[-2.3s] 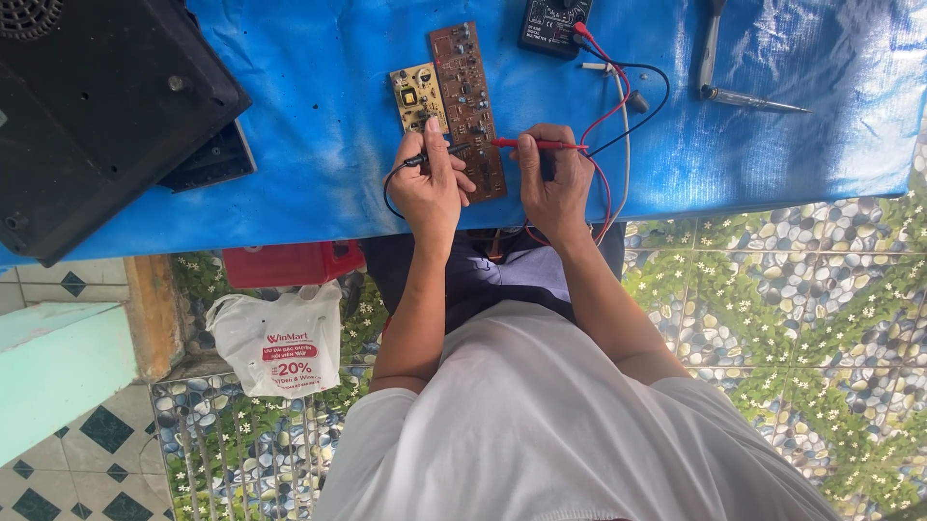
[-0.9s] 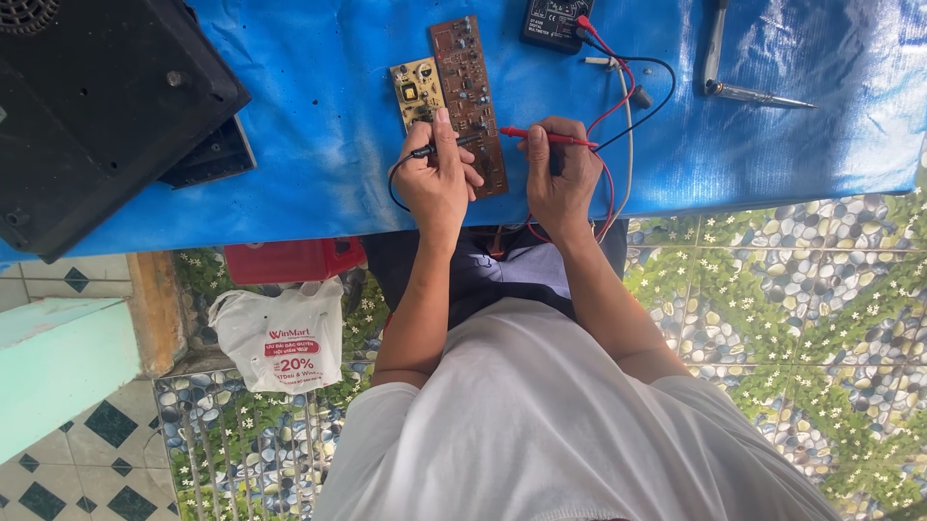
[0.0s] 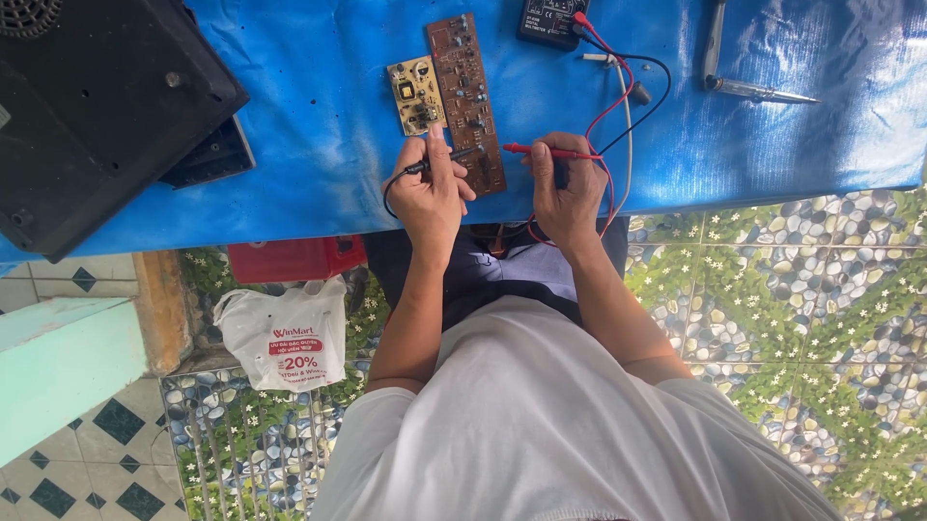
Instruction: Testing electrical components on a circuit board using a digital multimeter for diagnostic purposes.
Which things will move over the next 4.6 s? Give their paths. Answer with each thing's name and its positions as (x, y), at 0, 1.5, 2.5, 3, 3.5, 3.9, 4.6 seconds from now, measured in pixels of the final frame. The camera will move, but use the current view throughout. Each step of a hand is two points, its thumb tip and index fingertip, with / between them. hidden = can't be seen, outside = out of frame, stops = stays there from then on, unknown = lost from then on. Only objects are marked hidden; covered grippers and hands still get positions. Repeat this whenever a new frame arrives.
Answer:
black multimeter probe: (435, 161) (452, 170) (454, 175) (462, 180) (468, 189) (474, 199) (467, 197)
left hand: (437, 135)/(457, 160) (456, 143)/(471, 168) (457, 149)/(474, 175) (469, 150)/(480, 185) (478, 159)/(488, 186) (482, 166)/(489, 189) (475, 167)/(489, 192)

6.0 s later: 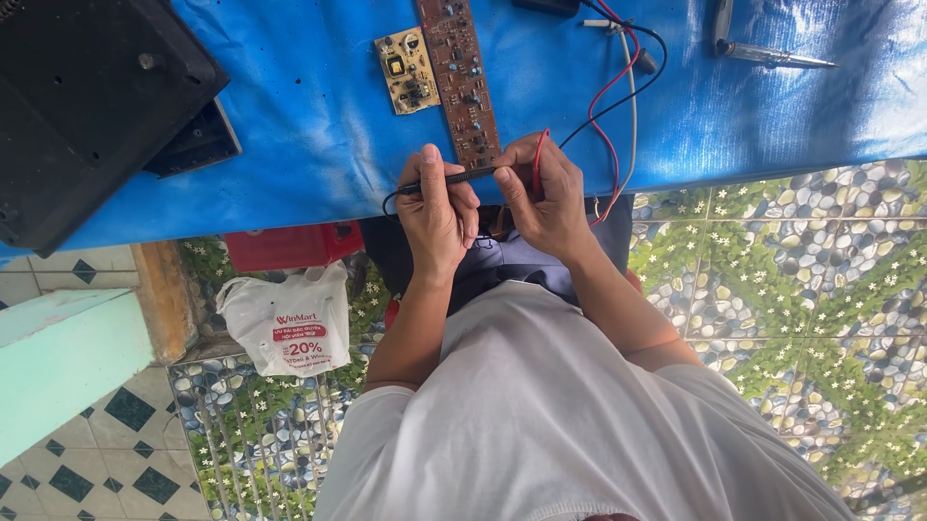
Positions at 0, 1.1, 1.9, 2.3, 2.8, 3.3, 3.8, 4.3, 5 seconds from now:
red multimeter probe: (536, 174) (503, 95) stops
black multimeter probe: (440, 181) (396, 143) (406, 123) stops
left hand: (426, 161)/(462, 179) (387, 123)/(417, 135) (401, 98)/(428, 118) (398, 100)/(426, 124) (399, 99)/(427, 120) stops
right hand: (498, 167)/(495, 162) (497, 93)/(494, 93) (489, 96)/(499, 92) stops

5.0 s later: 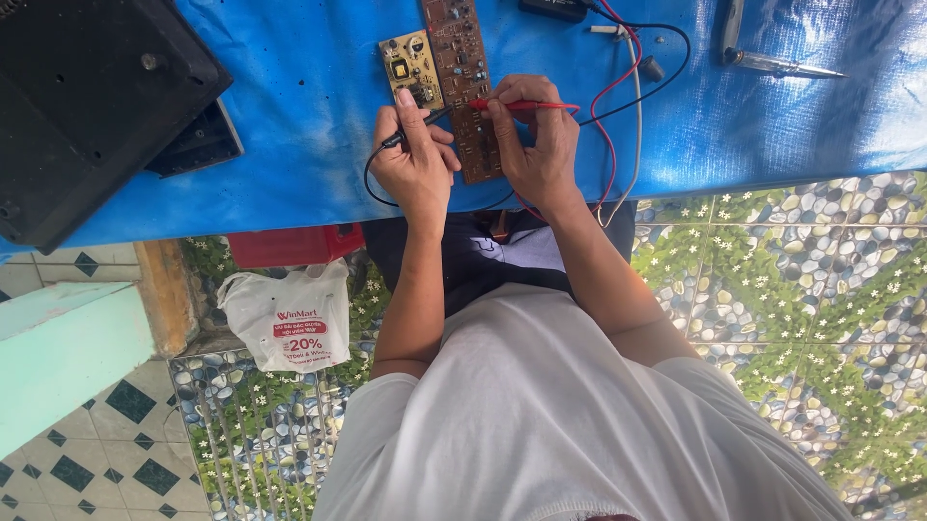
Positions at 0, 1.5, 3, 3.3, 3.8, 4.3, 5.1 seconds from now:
red multimeter probe: (516, 104) (510, 105) (524, 100) (524, 100) (526, 96) (530, 98) (535, 94)
black multimeter probe: (411, 127) (410, 120) (424, 126) (426, 124) (420, 123) (422, 120) (437, 116)
left hand: (408, 103)/(434, 122) (406, 98)/(431, 113) (424, 102)/(445, 120) (425, 100)/(446, 117) (419, 99)/(442, 115) (423, 94)/(445, 111) (438, 91)/(457, 110)
right hand: (495, 102)/(506, 98) (486, 106)/(493, 92) (502, 96)/(506, 91) (501, 95)/(505, 90) (507, 93)/(511, 88) (514, 91)/(518, 86) (518, 90)/(524, 86)

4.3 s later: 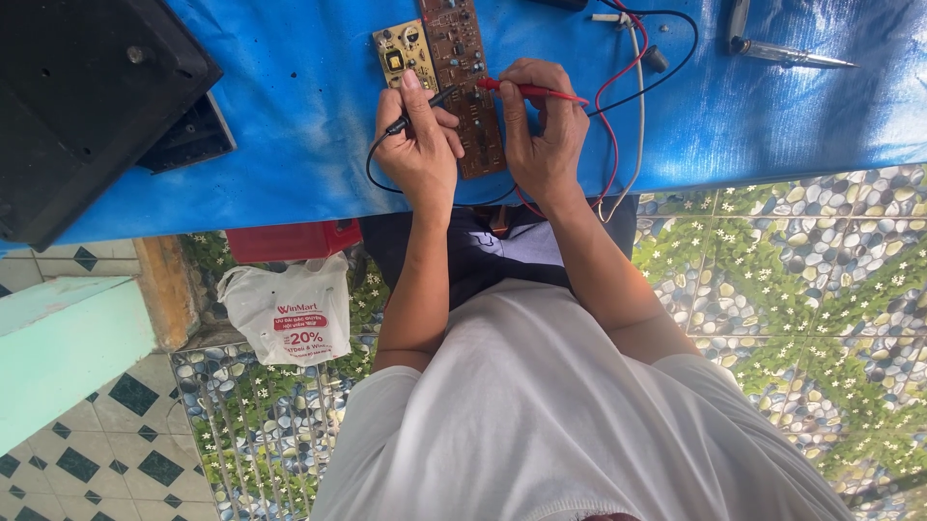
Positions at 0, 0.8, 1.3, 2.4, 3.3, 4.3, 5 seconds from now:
black multimeter probe: (414, 113) (429, 109) (434, 101) (432, 98) (441, 91) (426, 90) (416, 91)
left hand: (414, 86)/(438, 103) (430, 83)/(450, 102) (438, 74)/(455, 97) (439, 71)/(456, 87) (448, 64)/(461, 85) (430, 64)/(448, 87) (419, 65)/(436, 76)

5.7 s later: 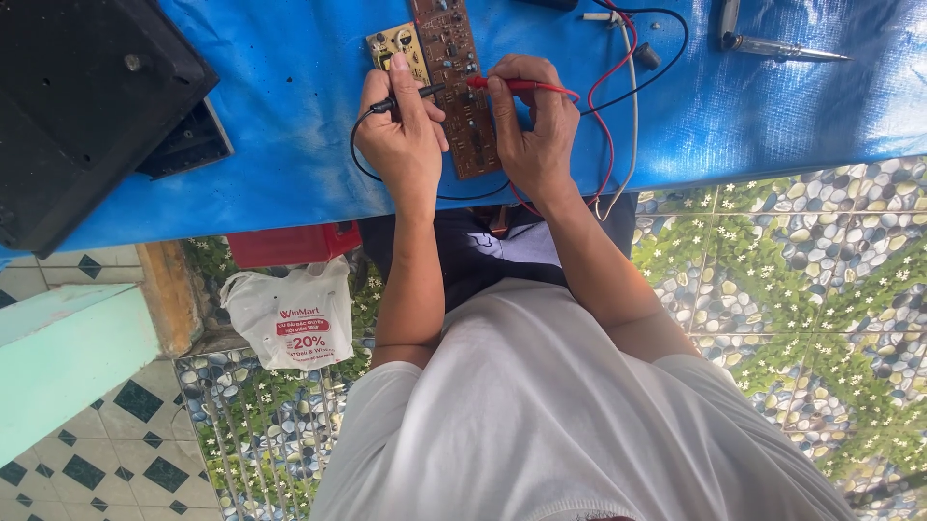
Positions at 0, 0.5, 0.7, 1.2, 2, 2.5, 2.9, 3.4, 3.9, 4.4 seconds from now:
red multimeter probe: (517, 84) (502, 75) (498, 76) (498, 76) (504, 81) (531, 73) (528, 71) (522, 69) stops
black multimeter probe: (404, 97) (394, 89) (392, 90) (393, 89) (395, 91) (403, 87) (418, 78) (419, 79) (431, 79) (421, 39)
left hand: (403, 70)/(426, 89) (391, 61)/(415, 86) (389, 60)/(415, 84) (392, 59)/(417, 86) (394, 61)/(420, 86) (401, 59)/(426, 75) (419, 50)/(441, 65) (417, 53)/(436, 57) (438, 53)/(438, 49) (431, 12)/(435, 22)
right hand: (495, 81)/(500, 73) (472, 75)/(477, 62) (473, 74)/(477, 63) (475, 74)/(480, 65) (480, 77)/(483, 68) (515, 69)/(521, 58) (512, 65)/(521, 55) (502, 64)/(507, 55) stops

